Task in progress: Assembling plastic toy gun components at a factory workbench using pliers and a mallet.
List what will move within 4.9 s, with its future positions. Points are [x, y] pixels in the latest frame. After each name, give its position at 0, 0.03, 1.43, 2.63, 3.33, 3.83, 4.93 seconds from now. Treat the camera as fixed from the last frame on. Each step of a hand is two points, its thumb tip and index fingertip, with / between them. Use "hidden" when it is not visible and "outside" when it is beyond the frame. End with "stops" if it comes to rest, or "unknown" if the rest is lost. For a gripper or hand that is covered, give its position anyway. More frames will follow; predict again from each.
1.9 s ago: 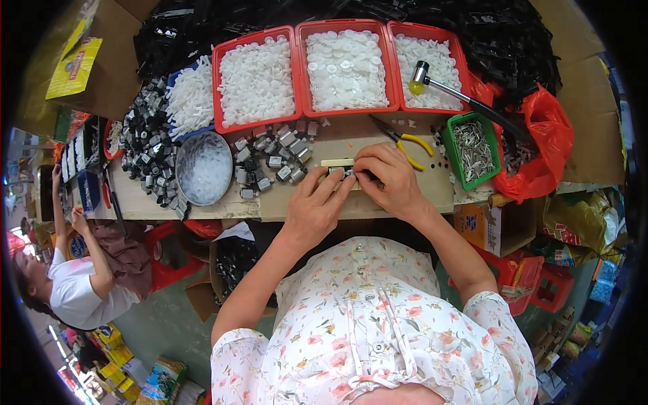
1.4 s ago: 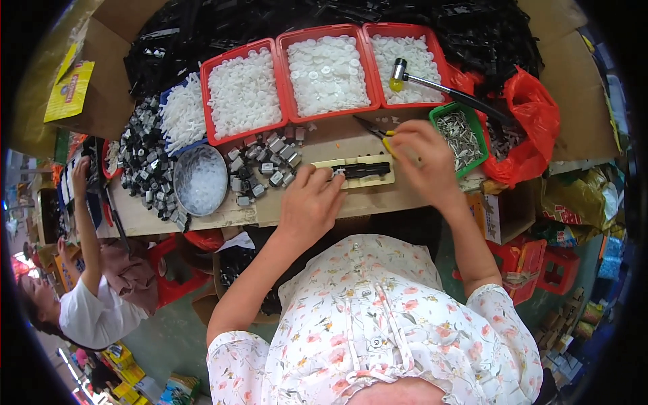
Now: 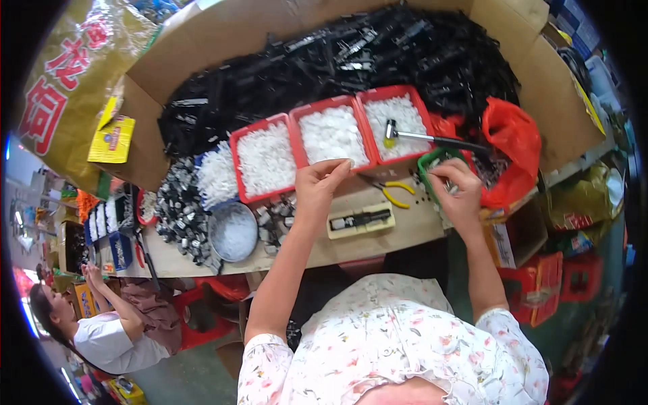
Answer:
white plastic gear: [350, 163] [354, 168] [362, 213] [356, 221] [358, 222] hidden hidden
metal axle pin: [426, 172] [417, 175] [365, 216] [358, 222] [360, 222] hidden hidden
left hand: [346, 162]/[348, 159] [350, 167]/[353, 165] [359, 218]/[362, 214] [353, 242]/[356, 227] [349, 243]/[354, 226] [367, 206]/[371, 187] [413, 148]/[407, 147]
right hand: [436, 178]/[436, 175] [426, 179]/[427, 176] [370, 219]/[372, 211] [368, 224]/[366, 217] [369, 225]/[363, 216] [396, 211]/[393, 193] [460, 167]/[460, 165]

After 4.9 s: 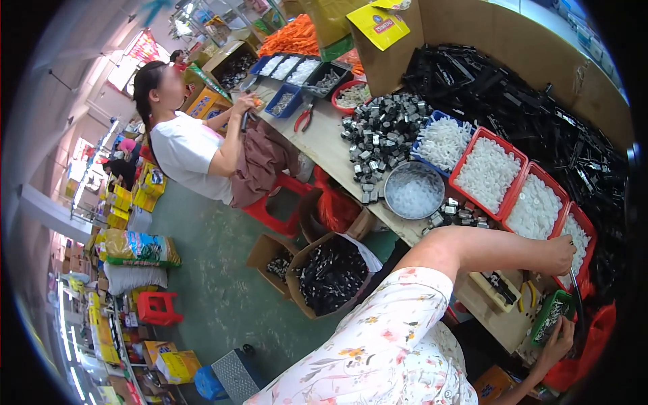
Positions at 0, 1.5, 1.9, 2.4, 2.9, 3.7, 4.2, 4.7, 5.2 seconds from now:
small white plastic gear: hidden [547, 289] [542, 291] [531, 295] [517, 292] [500, 285] stops
metal axle pin: hidden [543, 291] [533, 294] [525, 296] [513, 295] [496, 286] [496, 284] hidden hidden
left hand: [557, 273]/[555, 267] [536, 288]/[544, 283] [531, 290]/[544, 284] [517, 303]/[528, 290] [505, 300]/[515, 289] [475, 295]/[489, 290] stops
right hand: [563, 321]/[563, 319] [543, 296]/[549, 291] [535, 294]/[535, 287] [527, 303]/[532, 297] [514, 300]/[519, 297] [499, 292]/[504, 288] [498, 293]/[502, 287] [490, 295]/[494, 284] [559, 351]/[566, 344]

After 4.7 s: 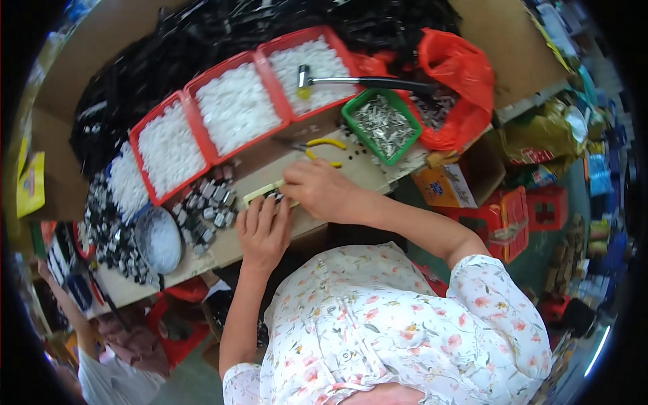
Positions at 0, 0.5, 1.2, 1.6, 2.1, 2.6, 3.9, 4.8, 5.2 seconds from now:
long white plastic plunger piece: hidden hidden hidden [114, 178] [140, 174] [262, 179] [302, 155] [259, 205] [266, 201]
translucent plastic cylinder: hidden hidden hidden hidden hidden hidden [158, 241] [234, 211] [253, 204]
left hand: [287, 213]/[285, 199] [293, 213]/[286, 197] [124, 178]/[116, 173] [118, 175]/[114, 176] [142, 185]/[139, 182] [265, 192]/[257, 186] [158, 244]/[153, 241] [237, 222]/[232, 211] [255, 216]/[251, 206]
right hand: [297, 198]/[287, 190] [432, 120]/[430, 108] [442, 107]/[441, 99] [448, 109]/[448, 102] [462, 115]/[459, 107] [265, 183]/[265, 176] [307, 161]/[299, 149] [271, 204]/[268, 196] [280, 205]/[276, 195]

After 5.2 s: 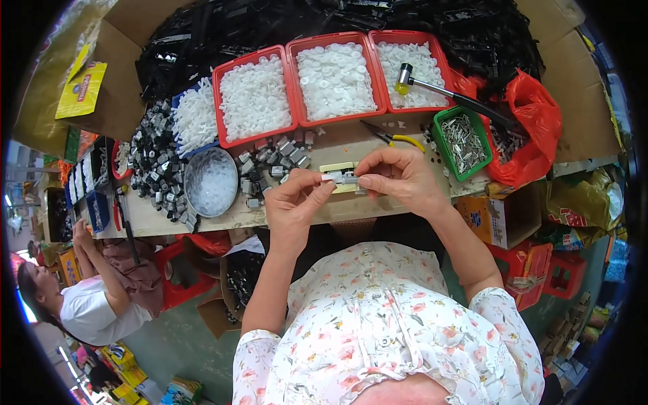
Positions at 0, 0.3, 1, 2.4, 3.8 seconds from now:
long white plastic plunger piece: [346, 178] [356, 175] [380, 182] [380, 175] [380, 173]
translucent plastic cylinder: [329, 177] [332, 173] [361, 185] [364, 177] [369, 174]
left hand: [328, 189]/[327, 179] [333, 180]/[329, 171] [354, 190]/[356, 176] [361, 181]/[360, 167] [363, 178]/[365, 169]
right hand: [360, 186]/[357, 175] [368, 192]/[368, 167] [397, 196]/[391, 175] [399, 188]/[395, 168] [395, 182]/[393, 168]

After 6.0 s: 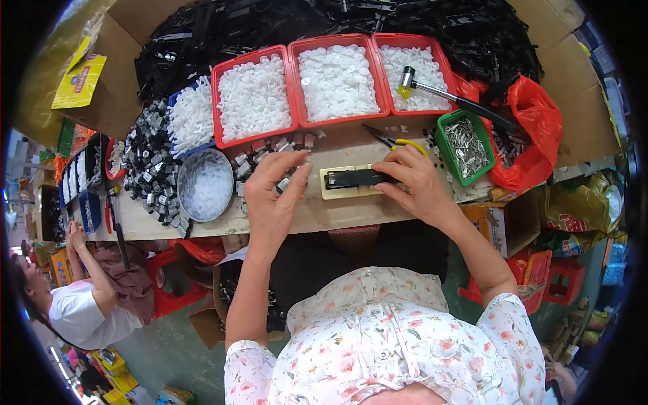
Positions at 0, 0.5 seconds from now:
left hand: [307, 168]/[304, 152] [359, 190]/[361, 171]

